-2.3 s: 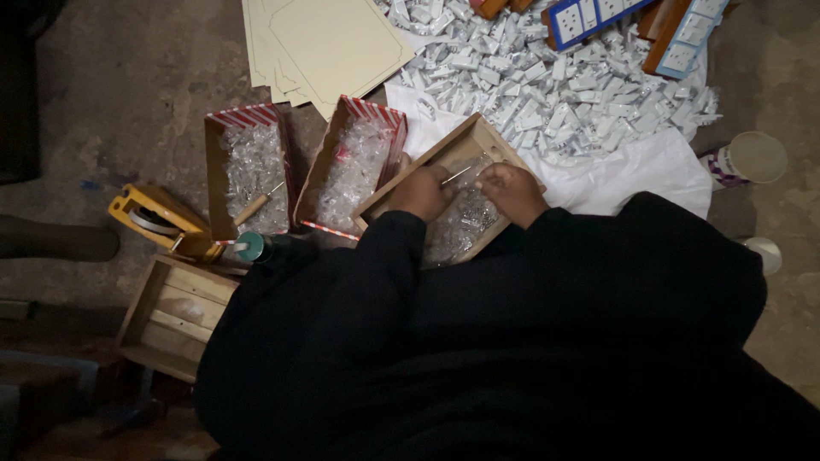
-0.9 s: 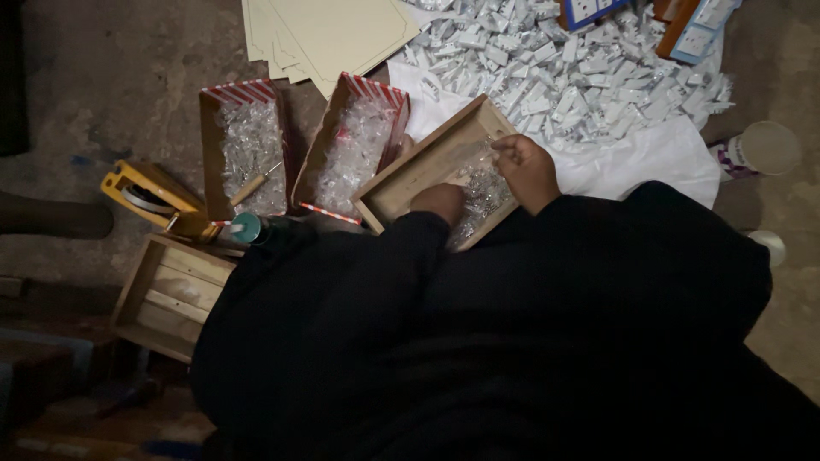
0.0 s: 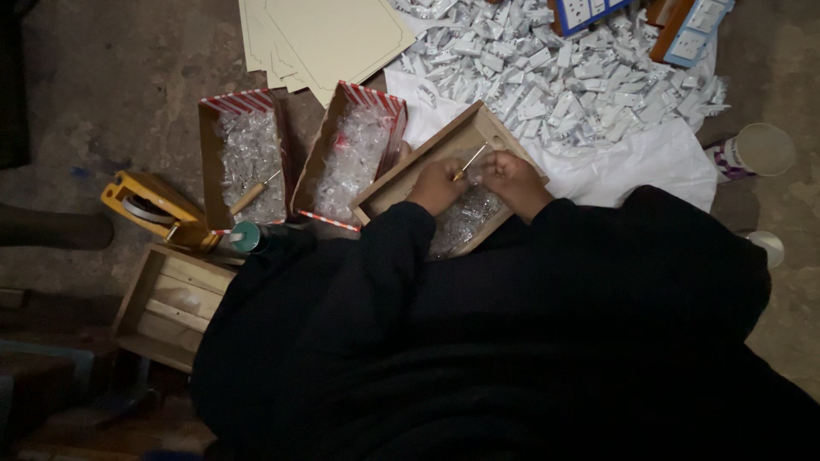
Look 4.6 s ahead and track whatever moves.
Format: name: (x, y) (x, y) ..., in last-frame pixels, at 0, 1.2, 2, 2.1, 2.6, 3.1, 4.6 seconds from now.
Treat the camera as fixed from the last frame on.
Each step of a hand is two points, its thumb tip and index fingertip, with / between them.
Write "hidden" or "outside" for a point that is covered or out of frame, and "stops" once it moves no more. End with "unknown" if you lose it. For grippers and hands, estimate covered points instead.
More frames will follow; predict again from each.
small yellow-handled screwdriver: (466, 166) (475, 175) hidden hidden hidden (456, 167) (442, 148)
left hand: (474, 181)/(467, 177) (470, 184)/(474, 181) (479, 184)/(477, 191) (478, 177)/(472, 176) (420, 149)/(415, 152) (465, 171)/(462, 172) (446, 157)/(447, 157)
right hand: (477, 177)/(475, 169) (500, 161)/(494, 161) (484, 176)/(483, 176) (484, 170)/(491, 148) (470, 189)/(474, 188) (473, 184)/(478, 186) (478, 192)/(474, 186)

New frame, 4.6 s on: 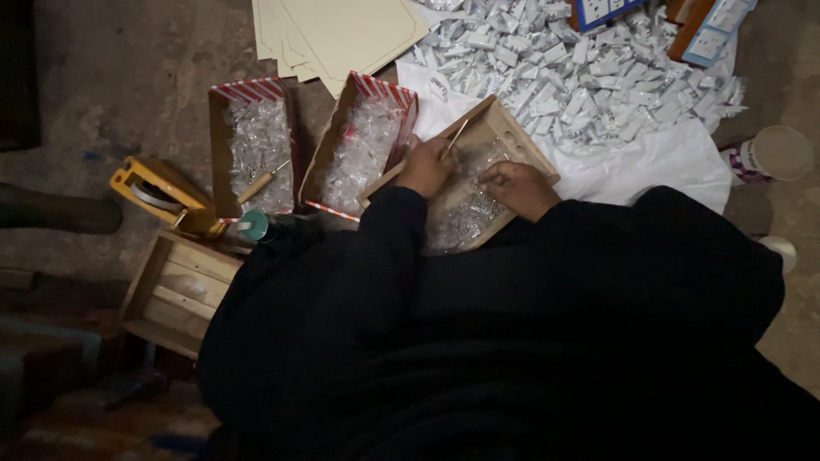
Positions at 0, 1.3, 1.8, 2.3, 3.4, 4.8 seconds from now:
small yellow-handled screwdriver: (451, 145) (472, 167) (471, 148) (477, 156) (486, 170) (481, 165)
left hand: (455, 154)/(455, 154) (469, 183)/(467, 177) (474, 170)/(475, 161) (472, 170)/(471, 172) (480, 180)/(481, 176) (481, 176)/(477, 171)
right hand: (486, 190)/(482, 184) (492, 176)/(491, 172) (487, 170)/(486, 172) (489, 164)/(488, 173) (512, 153)/(505, 159) (484, 186)/(482, 184)

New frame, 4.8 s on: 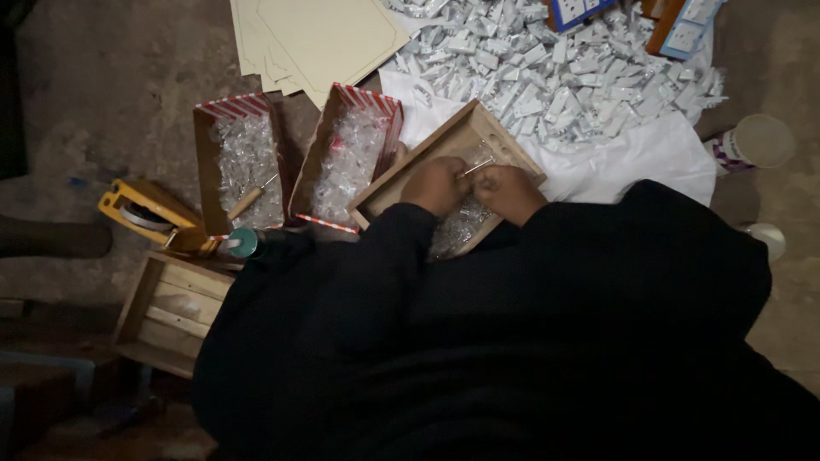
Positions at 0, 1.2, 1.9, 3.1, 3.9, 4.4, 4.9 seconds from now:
small yellow-handled screwdriver: (470, 170) (466, 161) (458, 162) hidden (455, 161) (451, 162) (467, 164)
left hand: (470, 181)/(466, 177) (467, 178)/(461, 182) (460, 176)/(454, 176) (443, 194)/(440, 184) (459, 176)/(458, 181) (450, 180)/(450, 181) (467, 178)/(459, 186)
right hand: (475, 191)/(473, 189) (476, 180)/(479, 178) (480, 173)/(478, 172) (489, 162)/(487, 150) (471, 185)/(473, 182) (482, 170)/(473, 171) (480, 170)/(477, 179)

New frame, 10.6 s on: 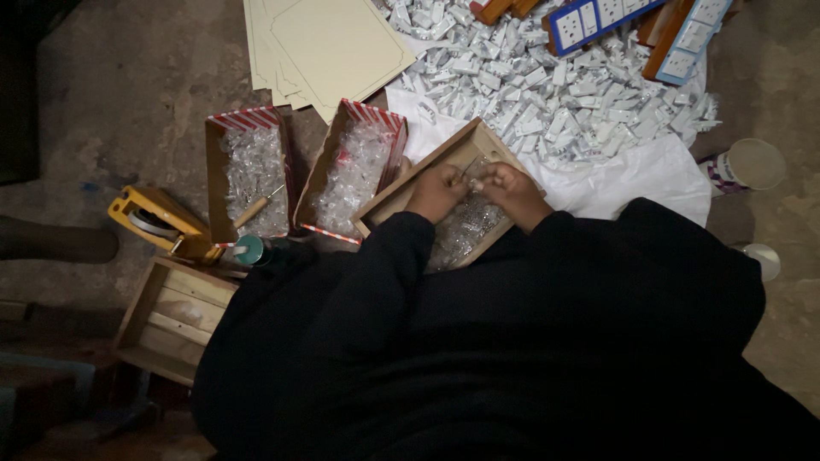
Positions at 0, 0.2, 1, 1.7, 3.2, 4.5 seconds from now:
small yellow-handled screwdriver: (463, 173) (469, 183) (478, 183) (480, 181) hidden (474, 191)
small clear plastic piece: (475, 183) (482, 186) (496, 173) (494, 173) hidden hidden
left hand: (467, 186)/(459, 191) (473, 189)/(470, 195) (473, 189)/(472, 184) (472, 190)/(474, 188) (481, 197)/(475, 196) (479, 199)/(468, 201)
right hand: (482, 188)/(479, 181) (481, 191)/(481, 195) (502, 168)/(496, 168) (501, 168)/(496, 168) (488, 185)/(490, 175) (482, 205)/(478, 201)

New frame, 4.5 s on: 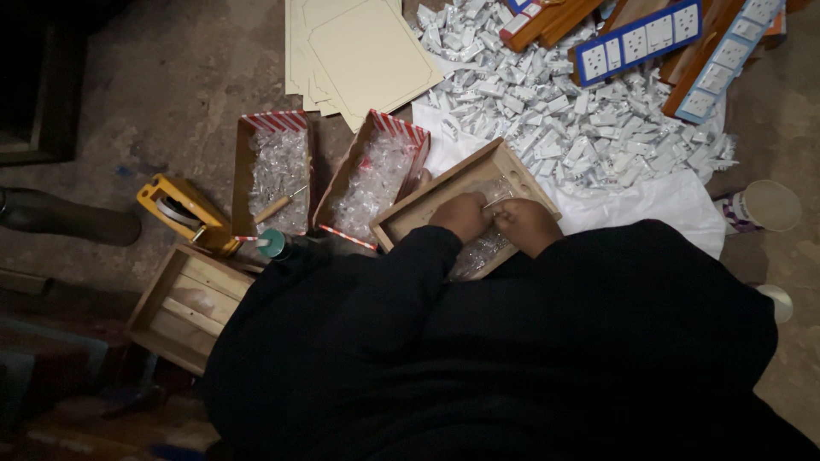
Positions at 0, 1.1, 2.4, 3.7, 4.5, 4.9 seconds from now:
small yellow-handled screwdriver: (491, 205) (489, 193) (488, 187) (461, 167) (402, 155) (414, 161)
left hand: (495, 213)/(484, 214) (489, 206)/(483, 205) (488, 203)/(488, 204) (454, 180)/(449, 178) (406, 164)/(396, 163) (417, 170)/(406, 170)
right hand: (497, 219)/(493, 215) (500, 204)/(498, 202) (498, 205)/(497, 199) (499, 216)/(502, 224) (668, 356)/(586, 326) (701, 458)/(601, 415)

